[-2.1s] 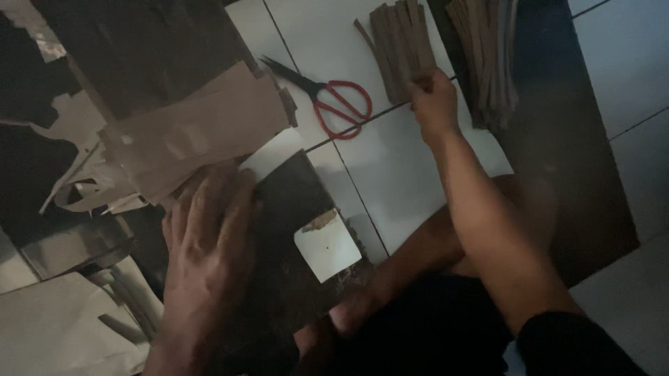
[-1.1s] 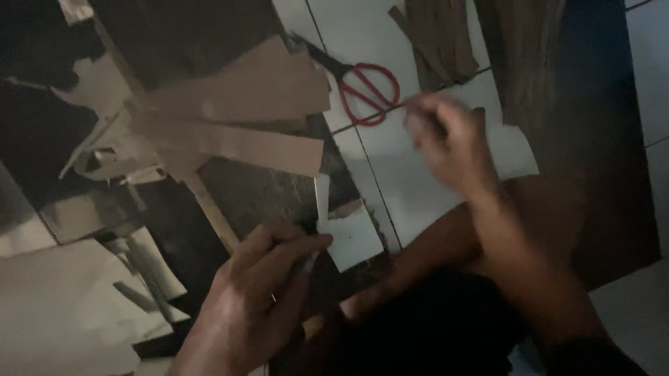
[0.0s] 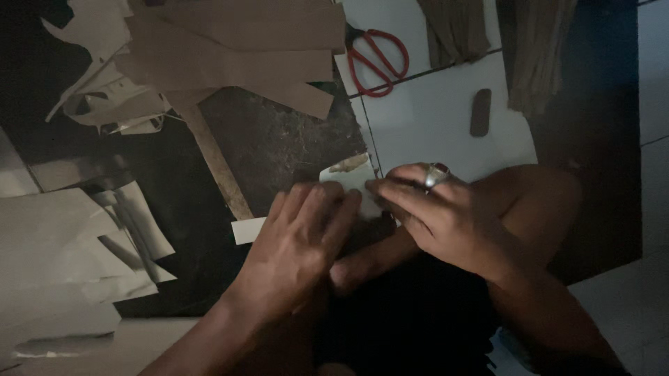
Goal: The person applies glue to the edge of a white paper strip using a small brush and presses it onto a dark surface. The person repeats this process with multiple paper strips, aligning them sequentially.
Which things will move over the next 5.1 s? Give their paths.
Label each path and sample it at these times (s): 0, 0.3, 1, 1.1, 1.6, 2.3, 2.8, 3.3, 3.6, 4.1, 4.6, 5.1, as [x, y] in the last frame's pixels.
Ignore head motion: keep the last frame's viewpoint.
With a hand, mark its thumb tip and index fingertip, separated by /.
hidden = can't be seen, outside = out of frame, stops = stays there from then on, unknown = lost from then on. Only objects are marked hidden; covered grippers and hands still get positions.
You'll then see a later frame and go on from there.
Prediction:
brown and white paper strip: [308, 217] [307, 220] [313, 223] [316, 221] [338, 219] [358, 213] [371, 209] [382, 200] [387, 193] [398, 180] [344, 228] [305, 225]
left hand: [338, 235]/[355, 191] [341, 225]/[353, 194] [340, 236]/[363, 201] [340, 240]/[364, 200] [378, 246]/[370, 206] [370, 246]/[362, 222] [371, 248]/[364, 221] [367, 238]/[371, 218] [369, 235]/[378, 210] [392, 207]/[386, 169] [327, 248]/[348, 207] [338, 230]/[352, 206]
right hand: [392, 203]/[378, 183] [391, 195]/[375, 180] [393, 208]/[383, 198] [410, 195]/[390, 183] [387, 181]/[382, 188] [391, 170]/[386, 182] [392, 155]/[391, 167] [394, 143]/[394, 159] [400, 139]/[397, 154] [497, 192]/[482, 196] [392, 216]/[385, 196] [386, 211]/[374, 194]

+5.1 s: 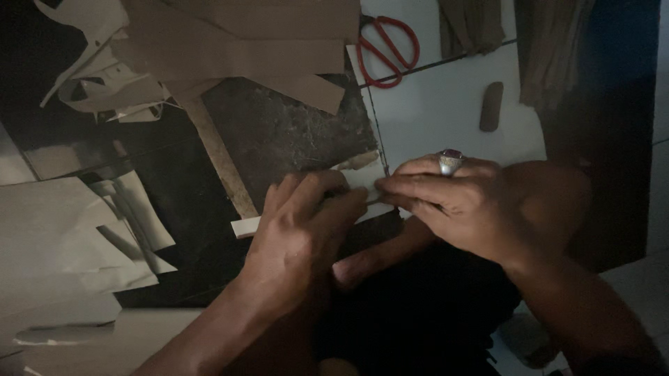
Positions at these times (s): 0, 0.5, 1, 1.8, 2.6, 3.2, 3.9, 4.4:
brown and white paper strip: [311, 211] [313, 214] [333, 213] [353, 205] [369, 202] [379, 200] [386, 198] [389, 191]
left hand: [346, 217]/[362, 193] [341, 226]/[365, 202] [365, 228]/[375, 193] [355, 227]/[369, 205] [354, 222]/[368, 204] [356, 225]/[370, 204] [358, 225]/[371, 205] [373, 227]/[380, 206]
right hand: [395, 199]/[385, 181] [390, 198]/[386, 192] [399, 176]/[393, 180] [398, 168]/[394, 182] [394, 153]/[391, 166] [392, 145]/[390, 163] [390, 142]/[388, 156] [386, 137]/[385, 154]

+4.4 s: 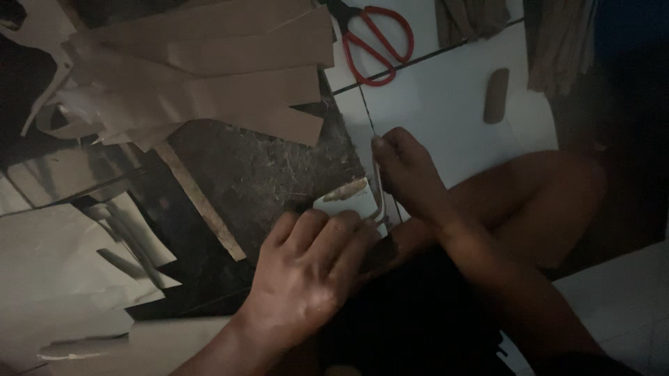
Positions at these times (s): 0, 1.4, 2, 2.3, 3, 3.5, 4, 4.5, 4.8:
brown and white paper strip: [379, 203] outside hidden hidden hidden hidden hidden hidden hidden
brown and white paper strip: hidden [230, 45] [212, 44] [212, 41] [289, 225] [294, 231] [313, 234] [330, 225] [348, 217]
left hand: [359, 250]/[366, 228] [234, 149]/[270, 80] [222, 135]/[245, 65] [202, 118]/[231, 33] [323, 248]/[336, 202] [321, 251]/[344, 220] [366, 257]/[360, 214] [364, 259]/[351, 227] [366, 260]/[351, 230]
right hand: [377, 138]/[379, 155] [479, 9]/outside [458, 83]/[458, 78] [436, 105]/[437, 99] [377, 208]/[370, 190] [388, 209]/[371, 204] [375, 187]/[373, 190] [378, 181]/[374, 192] [384, 170]/[381, 182]

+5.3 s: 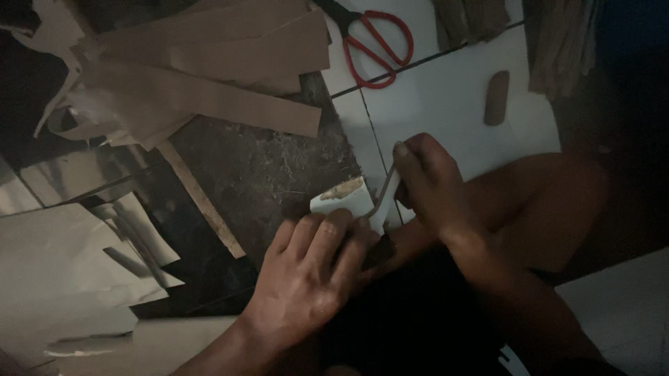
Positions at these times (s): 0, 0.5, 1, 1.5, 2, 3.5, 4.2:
brown and white paper strip: [380, 207] [385, 196] [436, 156] [350, 182] [294, 244] [344, 233] [368, 226]
left hand: [370, 265]/[365, 233] [357, 250]/[366, 231] [362, 263]/[375, 216] [323, 225]/[323, 201] [331, 249]/[339, 215] [354, 267]/[357, 233] [344, 264]/[359, 237]
right hand: [398, 147]/[395, 160] [407, 132]/[403, 146] [500, 122]/[492, 133] [385, 271]/[387, 258] [387, 218]/[368, 199] [387, 194]/[383, 207] [391, 177]/[386, 189]

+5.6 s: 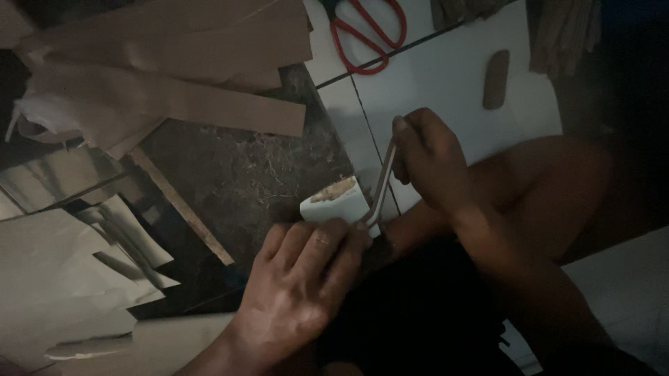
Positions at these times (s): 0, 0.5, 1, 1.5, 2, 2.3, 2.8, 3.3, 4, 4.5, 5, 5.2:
brown and white paper strip: [378, 198] [390, 179] outside hidden hidden hidden hidden hidden hidden hidden hidden hidden
brown and white paper strip: [209, 104] [209, 104] [209, 104] [238, 130] [285, 258] [282, 254] [283, 260] [309, 249] [350, 223] [370, 207] [372, 198] [379, 189]
left hand: [347, 260]/[358, 232] [351, 251]/[364, 226] [253, 207]/[250, 133] [238, 193]/[274, 152] [316, 277]/[319, 220] [314, 257]/[329, 218] [322, 265]/[338, 232] [370, 271]/[352, 229] [335, 262]/[346, 236] [340, 257]/[347, 238] [341, 255]/[348, 236] [352, 246]/[353, 233]
right hand: [397, 123]/[396, 138] [416, 112]/[411, 123] [523, 14]/outside [501, 29]/[498, 23] [374, 217]/[351, 199] [377, 210]/[358, 197] [386, 217]/[374, 214] [374, 190]/[370, 198] [382, 166]/[379, 179] [387, 137]/[387, 152] [394, 125]/[392, 137] [403, 118]/[400, 133]

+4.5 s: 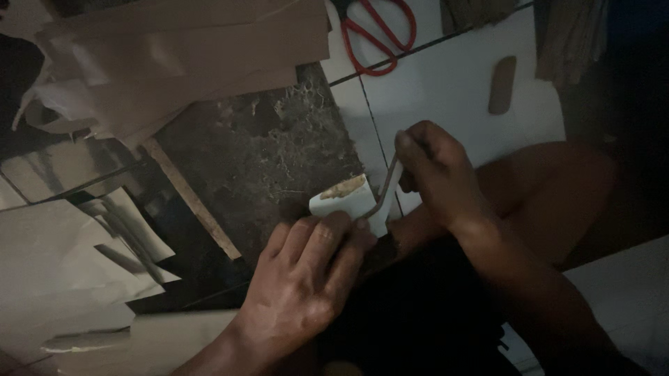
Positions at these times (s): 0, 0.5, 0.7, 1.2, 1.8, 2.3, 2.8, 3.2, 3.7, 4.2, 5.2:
brown and white paper strip: [382, 204] [383, 196] [390, 186] [450, 146] [320, 244] [289, 246] [288, 248] [310, 246] [336, 233] [354, 229] [377, 216]
left hand: [351, 253]/[358, 234] [352, 251]/[360, 232] [364, 242]/[365, 229] [373, 265]/[382, 211] [312, 271]/[336, 226] [331, 254]/[345, 223] [327, 262]/[345, 229] [345, 265]/[358, 233] [340, 268]/[354, 236] [341, 260]/[352, 237] [340, 262]/[357, 234]
right hand: [399, 136]/[397, 152] [404, 125]/[402, 138] [414, 119]/[409, 134] [563, 129]/[548, 138] [405, 226]/[387, 200] [388, 217]/[370, 204] [377, 222]/[368, 215] [400, 192]/[393, 181] [388, 187]/[384, 198] [392, 178]/[385, 191] [400, 150]/[394, 163]

